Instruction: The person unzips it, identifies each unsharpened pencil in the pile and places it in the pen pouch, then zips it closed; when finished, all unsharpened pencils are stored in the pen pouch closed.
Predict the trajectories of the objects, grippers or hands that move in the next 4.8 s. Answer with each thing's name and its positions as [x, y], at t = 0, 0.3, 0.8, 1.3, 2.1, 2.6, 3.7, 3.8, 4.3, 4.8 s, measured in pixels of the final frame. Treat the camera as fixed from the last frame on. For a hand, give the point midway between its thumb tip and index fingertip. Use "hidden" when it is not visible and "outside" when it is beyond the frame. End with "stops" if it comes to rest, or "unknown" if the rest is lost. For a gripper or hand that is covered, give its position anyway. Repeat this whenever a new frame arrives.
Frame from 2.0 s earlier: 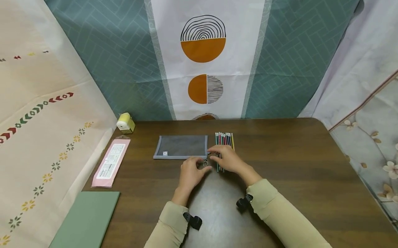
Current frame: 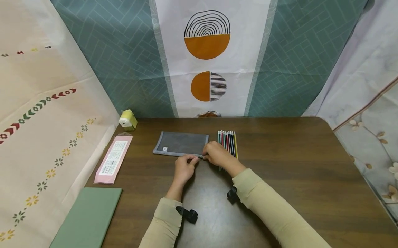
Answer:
gray mesh zip pen pouch: [182, 144] [179, 148] [178, 147] [180, 147] [181, 147] [181, 147] [181, 149] [181, 149] [188, 151] [191, 151]
left hand: [196, 159] [190, 159] [170, 158] [152, 159] [158, 157] [165, 159] [173, 163] [176, 164] [185, 163] [190, 163]
right hand: [201, 158] [201, 159] [201, 158] [203, 157] [204, 156] [215, 143] [230, 140] [231, 140] [235, 144] [239, 149]

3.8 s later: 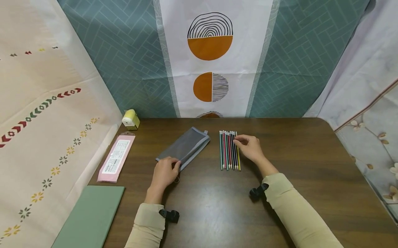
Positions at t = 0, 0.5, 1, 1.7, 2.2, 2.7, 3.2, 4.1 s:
gray mesh zip pen pouch: [183, 149] [190, 150] [193, 151] [193, 149] [193, 149] [194, 148] [198, 149] [198, 148]
yellow pencil: [238, 152] [238, 151] [242, 152] [249, 152] [241, 149] [222, 152] [210, 150] hidden
left hand: [178, 163] [187, 162] [192, 163] [192, 162] [193, 160] stops
right hand: [233, 140] [237, 144] [240, 149] [244, 150] [238, 144] [218, 147] [206, 146] [220, 139]

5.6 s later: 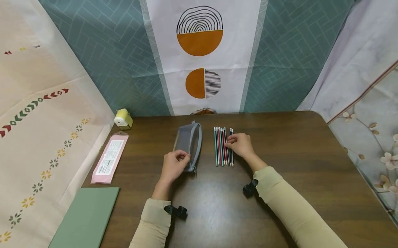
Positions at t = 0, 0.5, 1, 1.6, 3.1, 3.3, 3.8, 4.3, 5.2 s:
black pencil: [228, 147] [228, 146] [229, 145] [226, 143] [202, 149] hidden hidden hidden hidden
right hand: [225, 142] [226, 144] [226, 144] [223, 140] [197, 146] [199, 144] [213, 141] [217, 144] [219, 146]

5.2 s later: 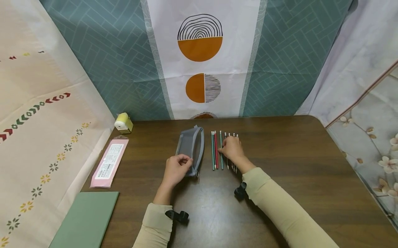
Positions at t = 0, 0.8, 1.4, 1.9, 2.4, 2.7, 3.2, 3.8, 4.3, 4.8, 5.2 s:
teal pencil: [221, 150] [221, 149] [214, 152] [206, 150] [202, 150] [202, 152] hidden hidden hidden hidden hidden
right hand: [218, 149] [218, 147] [211, 149] [203, 149] [199, 148] [198, 150] [202, 145] [215, 142] [214, 148] [217, 149] [217, 150]

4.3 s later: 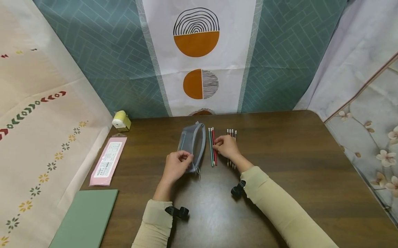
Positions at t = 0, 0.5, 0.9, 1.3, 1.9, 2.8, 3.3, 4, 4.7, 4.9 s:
red pencil: [215, 147] [218, 146] [218, 145] [218, 143] [211, 146] [200, 146] [197, 147] hidden hidden hidden
right hand: [212, 145] [215, 146] [215, 147] [215, 142] [208, 144] [196, 145] [194, 148] [204, 140] [211, 146] [213, 146]

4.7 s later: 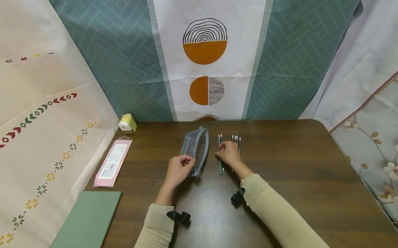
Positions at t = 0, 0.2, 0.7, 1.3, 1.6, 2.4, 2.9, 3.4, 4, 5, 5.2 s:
teal pencil: [220, 154] [221, 154] [222, 153] [220, 153] [216, 153] [204, 152] [203, 154] hidden hidden hidden hidden
left hand: [193, 162] [193, 163] [193, 163] [192, 161] [193, 161] [195, 162] [195, 163] [196, 163] [197, 164] [199, 169] [200, 171]
right hand: [215, 152] [217, 152] [219, 153] [217, 149] [214, 150] [201, 150] [200, 151] [199, 152] [203, 158] [204, 180] [204, 182]

